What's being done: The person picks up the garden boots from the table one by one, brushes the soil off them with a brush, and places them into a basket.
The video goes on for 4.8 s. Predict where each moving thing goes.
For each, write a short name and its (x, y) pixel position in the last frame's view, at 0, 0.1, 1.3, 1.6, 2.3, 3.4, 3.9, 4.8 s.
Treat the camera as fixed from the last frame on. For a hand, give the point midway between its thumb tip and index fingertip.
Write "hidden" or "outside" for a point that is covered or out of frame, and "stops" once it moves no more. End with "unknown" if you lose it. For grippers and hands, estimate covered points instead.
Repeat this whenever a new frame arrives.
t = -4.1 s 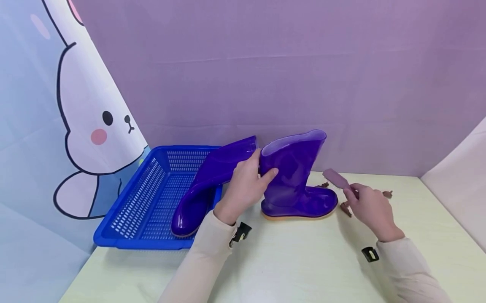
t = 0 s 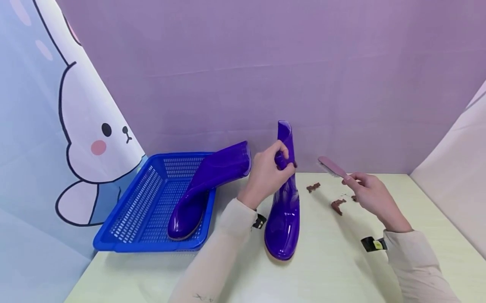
purple rubber boot: (286, 197) (286, 196) (286, 193) (284, 192) (281, 191) stops
pink cleaning brush: (338, 171) (337, 171) (343, 162) (328, 158) (306, 173) (307, 173) (309, 172) (314, 170)
left hand: (289, 160) (287, 159) (284, 176) (283, 174) (279, 170) (276, 167) stops
right hand: (343, 180) (343, 180) (346, 174) (329, 174) (311, 189) (310, 188) (310, 186) (316, 183)

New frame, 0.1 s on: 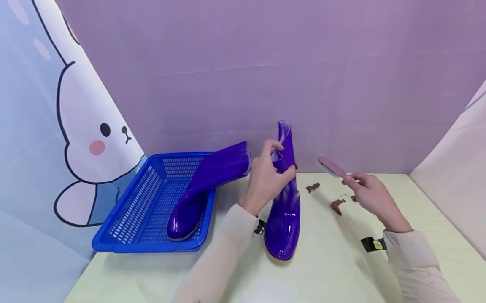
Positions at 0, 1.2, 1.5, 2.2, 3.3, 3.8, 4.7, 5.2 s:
purple rubber boot: (286, 197) (286, 194) (284, 192) (281, 191) stops
pink cleaning brush: (338, 171) (344, 162) (328, 157) (306, 173) (307, 173) (309, 172) (314, 170) (312, 167)
left hand: (287, 158) (284, 176) (283, 174) (279, 170) (276, 167) (275, 166) stops
right hand: (343, 180) (347, 174) (330, 174) (311, 189) (310, 188) (310, 187) (317, 183) (314, 183)

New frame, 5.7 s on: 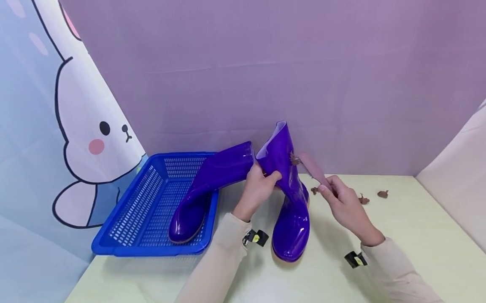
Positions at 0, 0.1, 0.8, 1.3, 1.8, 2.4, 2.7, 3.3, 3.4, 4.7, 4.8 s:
pink cleaning brush: (316, 173) (317, 171) (314, 173) (329, 167) (313, 173) (320, 168) (309, 173) (320, 169) (316, 170) (327, 166) (323, 167)
right hand: (319, 188) (320, 186) (318, 189) (328, 183) (317, 189) (322, 186) (315, 191) (322, 187) (319, 189) (326, 184) (323, 185)

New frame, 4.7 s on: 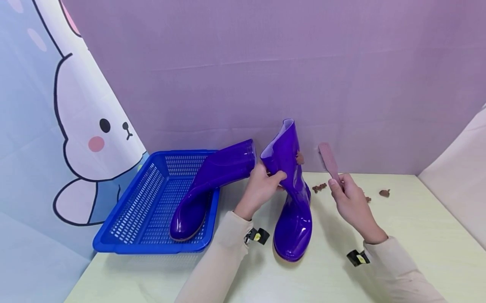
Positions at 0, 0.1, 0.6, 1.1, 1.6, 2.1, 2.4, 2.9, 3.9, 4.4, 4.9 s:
pink cleaning brush: (330, 165) (326, 166) (315, 171) (330, 167) (311, 171) (319, 170) (331, 166) (310, 173) (326, 167) (314, 171) (334, 163)
right hand: (329, 183) (326, 184) (318, 190) (328, 184) (315, 192) (322, 187) (329, 184) (315, 195) (327, 185) (318, 192) (330, 183)

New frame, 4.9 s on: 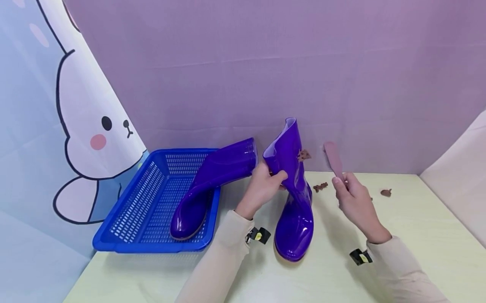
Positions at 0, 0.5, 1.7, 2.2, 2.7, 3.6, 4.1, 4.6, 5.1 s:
pink cleaning brush: (335, 163) (310, 173) (313, 173) (315, 172) (323, 172) (317, 175) (318, 174) (326, 174) (331, 171)
left hand: (282, 164) (283, 167) (281, 166) (281, 166) (281, 165) (280, 167) (279, 167) (279, 166) (296, 178)
right hand: (332, 183) (316, 195) (321, 194) (320, 192) (326, 190) (322, 191) (323, 191) (329, 189) (333, 187)

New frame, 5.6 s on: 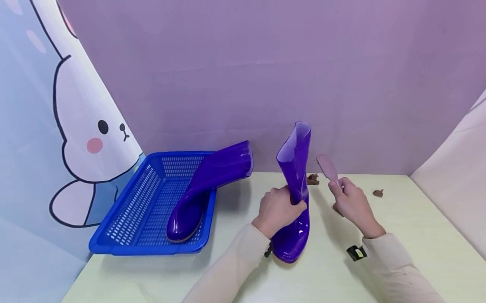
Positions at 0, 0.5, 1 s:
purple rubber boot: (295, 195) (295, 196) (290, 175)
pink cleaning brush: (330, 172) (331, 179) (332, 186)
left hand: (298, 200) (294, 196) (291, 180)
right hand: (331, 186) (330, 194) (332, 201)

